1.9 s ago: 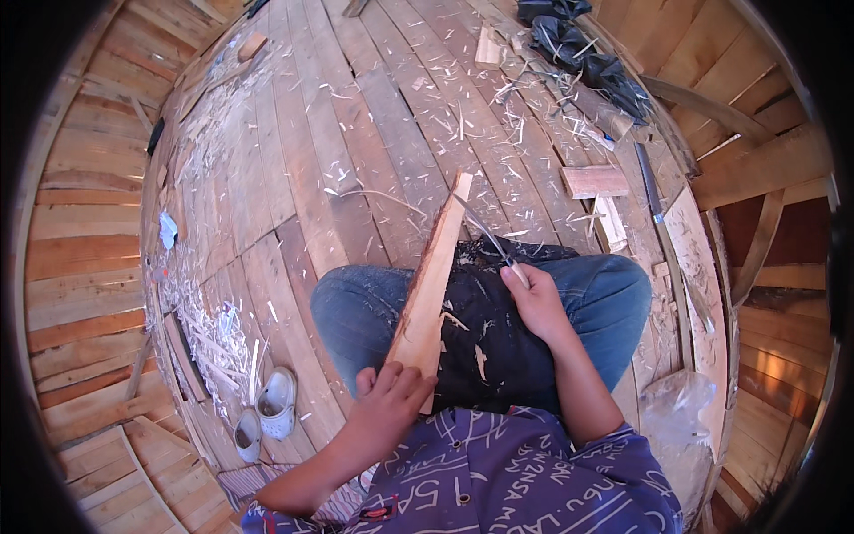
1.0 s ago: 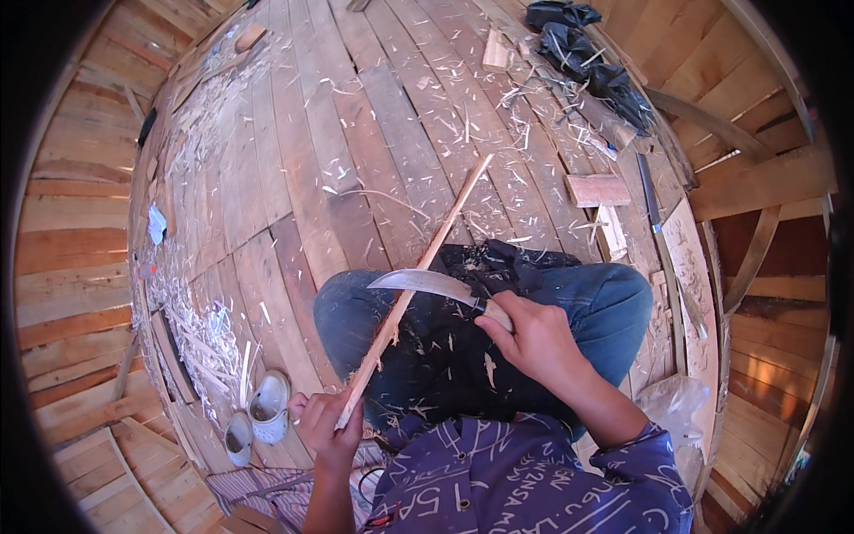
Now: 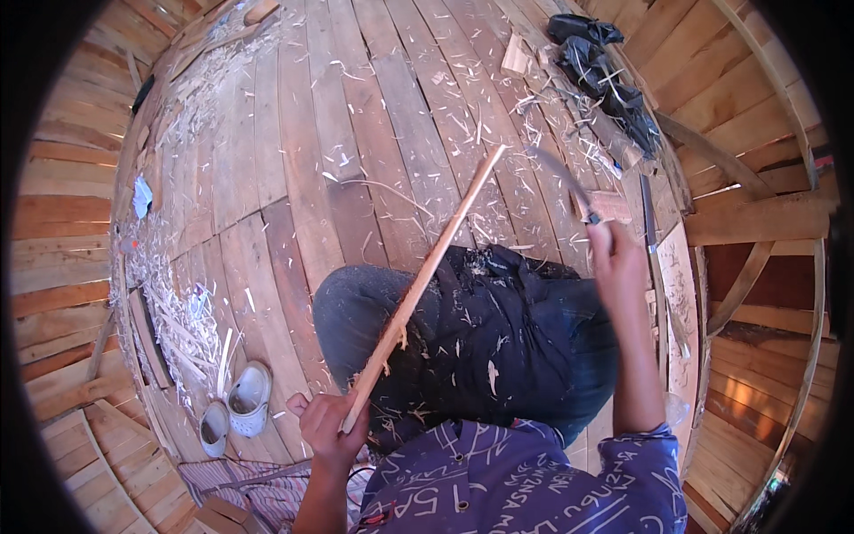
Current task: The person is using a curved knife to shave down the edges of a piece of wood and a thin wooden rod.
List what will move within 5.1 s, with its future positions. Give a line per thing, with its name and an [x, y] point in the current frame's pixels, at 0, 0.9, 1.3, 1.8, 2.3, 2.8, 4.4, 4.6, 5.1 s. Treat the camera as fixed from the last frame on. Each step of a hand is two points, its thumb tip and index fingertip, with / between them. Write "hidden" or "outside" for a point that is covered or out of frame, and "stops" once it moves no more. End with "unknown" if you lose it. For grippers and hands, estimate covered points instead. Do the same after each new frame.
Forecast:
tapered wooden slat: [419, 287] [438, 303] [442, 305] [437, 286] [434, 289] [439, 297] [433, 283] [431, 291] [427, 328]
curved knife with wooden handle: [576, 190] [512, 253] [577, 207] [569, 244] [484, 289] [520, 238] [591, 204] [560, 233] [498, 313]
left hand: [362, 402]/[355, 401] [374, 413]/[374, 402] [371, 413]/[368, 406] [376, 413]/[372, 406] [379, 405]/[380, 403] [382, 404]/[384, 398] [362, 391]/[354, 396] [354, 389]/[342, 391] [330, 398]/[322, 396]
right hand: [591, 228]/[601, 236] [542, 275]/[569, 274] [592, 233]/[611, 245] [585, 283]/[596, 284] [520, 321]/[552, 313] [550, 270]/[579, 270] [597, 235]/[605, 237] [562, 278]/[565, 275] [544, 332]/[535, 326]

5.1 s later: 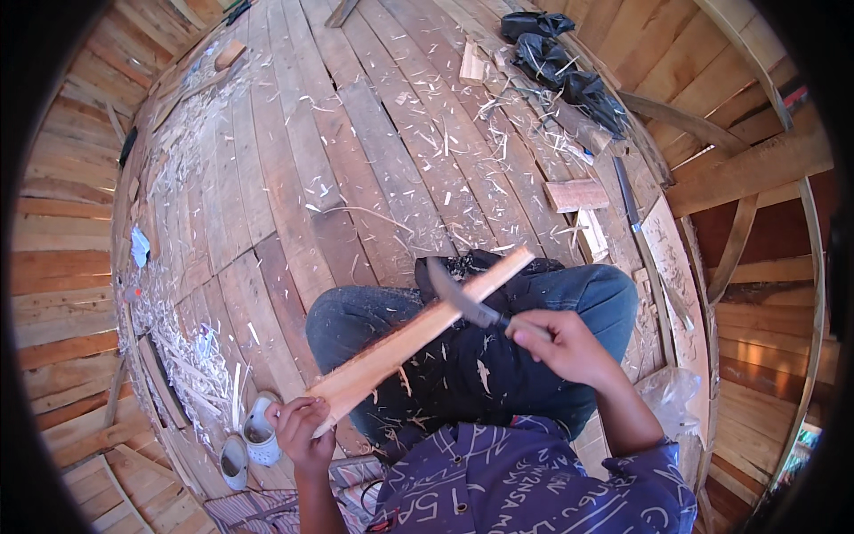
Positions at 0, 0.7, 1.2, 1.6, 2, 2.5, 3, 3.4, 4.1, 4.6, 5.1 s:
tapered wooden slat: [415, 336] [412, 318] [409, 318] [407, 321] [409, 312] [410, 312] [411, 308] [412, 298] [417, 298] [411, 309] [414, 319]
curved knife with wooden handle: [476, 312] [521, 270] [506, 283] [489, 287] [481, 295] [504, 264] [476, 289] [465, 281] [477, 267] [475, 276] [492, 268]
left hand: [332, 413]/[323, 411] [328, 405]/[317, 405] [327, 402]/[312, 400] [328, 401]/[314, 399] [331, 399]/[318, 397] [330, 399]/[319, 397] [333, 393]/[321, 393] [342, 392]/[327, 392] [352, 388]/[338, 382] [345, 386]/[332, 379] [339, 391]/[327, 387]
right hand: [524, 325]/[516, 320] [531, 326]/[527, 311] [531, 320]/[514, 323] [517, 326]/[516, 312] [522, 332]/[500, 323] [510, 322]/[506, 303] [508, 321]/[485, 324] [500, 321]/[490, 304] [509, 305]/[494, 295] [502, 306]/[495, 309] [519, 300]/[496, 299]

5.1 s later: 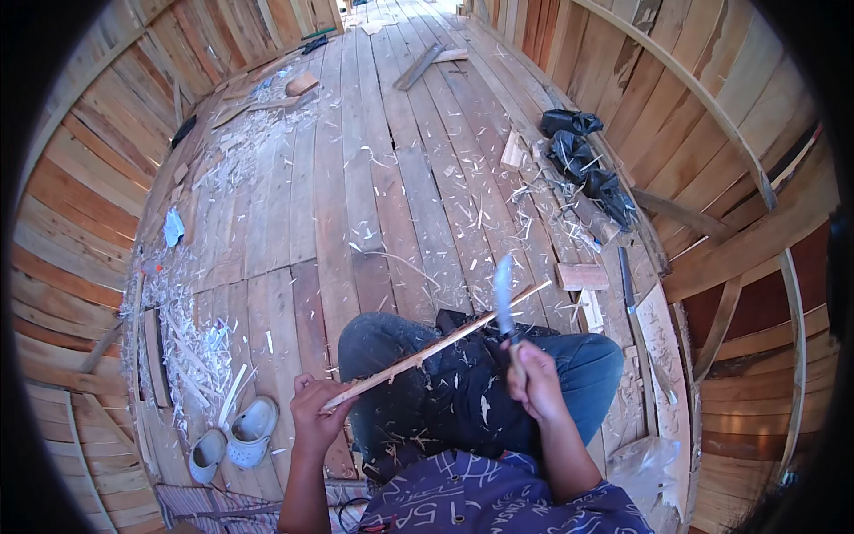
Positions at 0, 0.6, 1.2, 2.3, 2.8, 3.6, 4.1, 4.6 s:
curved knife with wooden handle: [506, 318] [496, 332] [476, 343] [454, 352] [446, 356] [443, 351] [468, 340] [446, 348]
right hand: [524, 346]/[505, 343] [520, 353]/[499, 355] [505, 364]/[482, 372] [483, 374]/[464, 383] [473, 384]/[461, 385] [470, 381]/[456, 378] [490, 365]/[468, 371] [474, 376]/[463, 381]

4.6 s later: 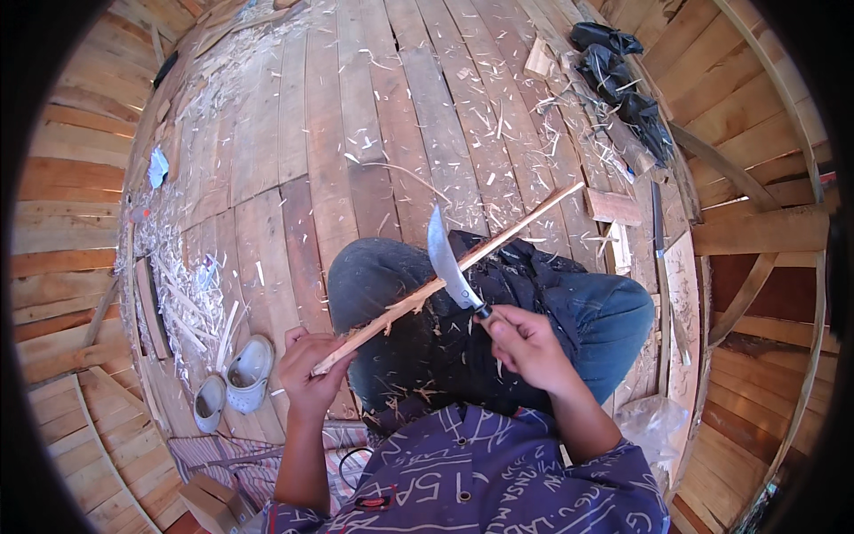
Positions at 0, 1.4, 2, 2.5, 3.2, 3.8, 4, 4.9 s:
curved knife with wooden handle: [460, 287] [461, 291] [456, 293] [446, 309] [445, 295] [440, 298] [550, 240] [445, 304]
right hand: [493, 324]/[480, 328] [496, 325]/[479, 325] [492, 322]/[468, 332] [479, 338]/[460, 343] [474, 327]/[454, 331] [476, 325]/[458, 329] [532, 300]/[516, 301] [484, 334]/[469, 340]

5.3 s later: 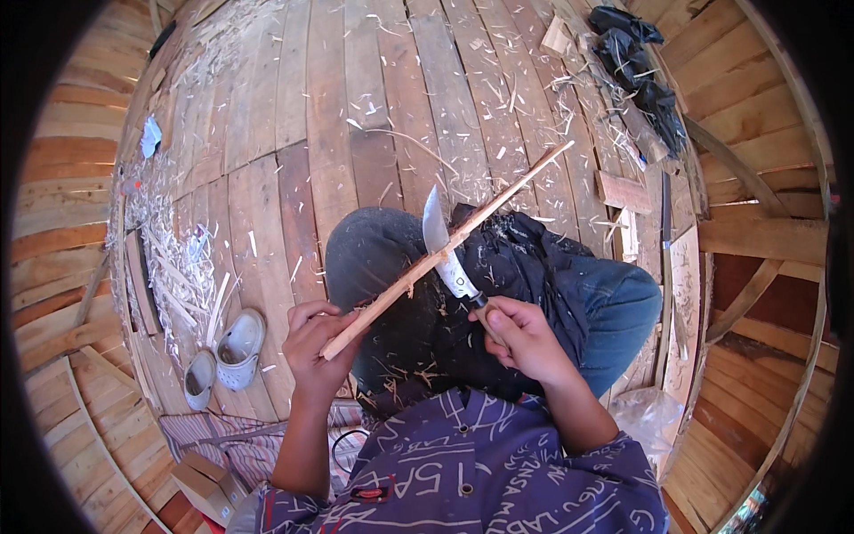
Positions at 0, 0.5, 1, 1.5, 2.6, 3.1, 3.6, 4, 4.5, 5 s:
tapered wooden slat: [446, 248] [454, 237] [452, 241] [451, 251] [457, 234] [454, 230] [455, 232] [459, 234] [455, 234] [451, 229]
curved knife with wooden handle: [455, 276] [458, 271] [598, 204] [455, 267] [441, 283] [490, 261] [439, 275] [455, 272] [443, 270] [482, 248]
right hand: [491, 313]/[473, 314] [483, 319]/[496, 295] [599, 245]/[570, 241] [490, 298]/[467, 314] [472, 327]/[460, 327] [508, 306]/[520, 283] [464, 322]/[453, 328] [479, 313]/[486, 291] [479, 304]/[471, 300] [506, 284]/[515, 263]

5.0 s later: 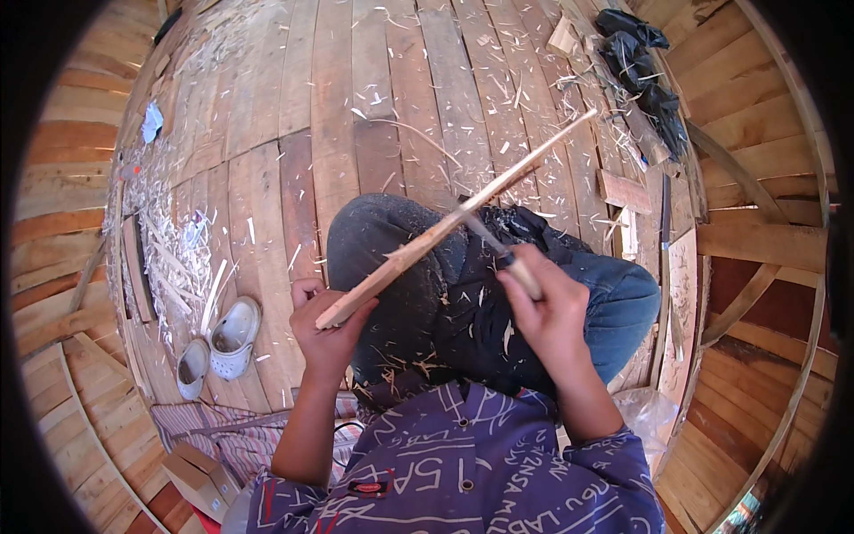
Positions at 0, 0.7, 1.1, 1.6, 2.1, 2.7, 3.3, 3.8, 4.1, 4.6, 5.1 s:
tapered wooden slat: [455, 218] [458, 219] [468, 227] [472, 229] [471, 224] [467, 219] [465, 214] stops
curved knife with wooden handle: [487, 236] [581, 199] [448, 264] [457, 269] [453, 266] [456, 255] [452, 259] [521, 201] [546, 189] [541, 198] [546, 188]
left hand: [373, 305]/[353, 301] [377, 304]/[358, 299] [376, 303]/[365, 299] [384, 300]/[371, 297] [388, 291]/[374, 289] stops
right hand: [510, 274]/[519, 253] [572, 238]/[542, 242] [474, 314]/[463, 318] [484, 314]/[469, 317] [499, 292]/[488, 296] [505, 275]/[483, 284] [478, 295]/[484, 278] [537, 249]/[511, 267] [540, 241]/[511, 260] [549, 239]/[520, 256] [524, 251]/[506, 282]

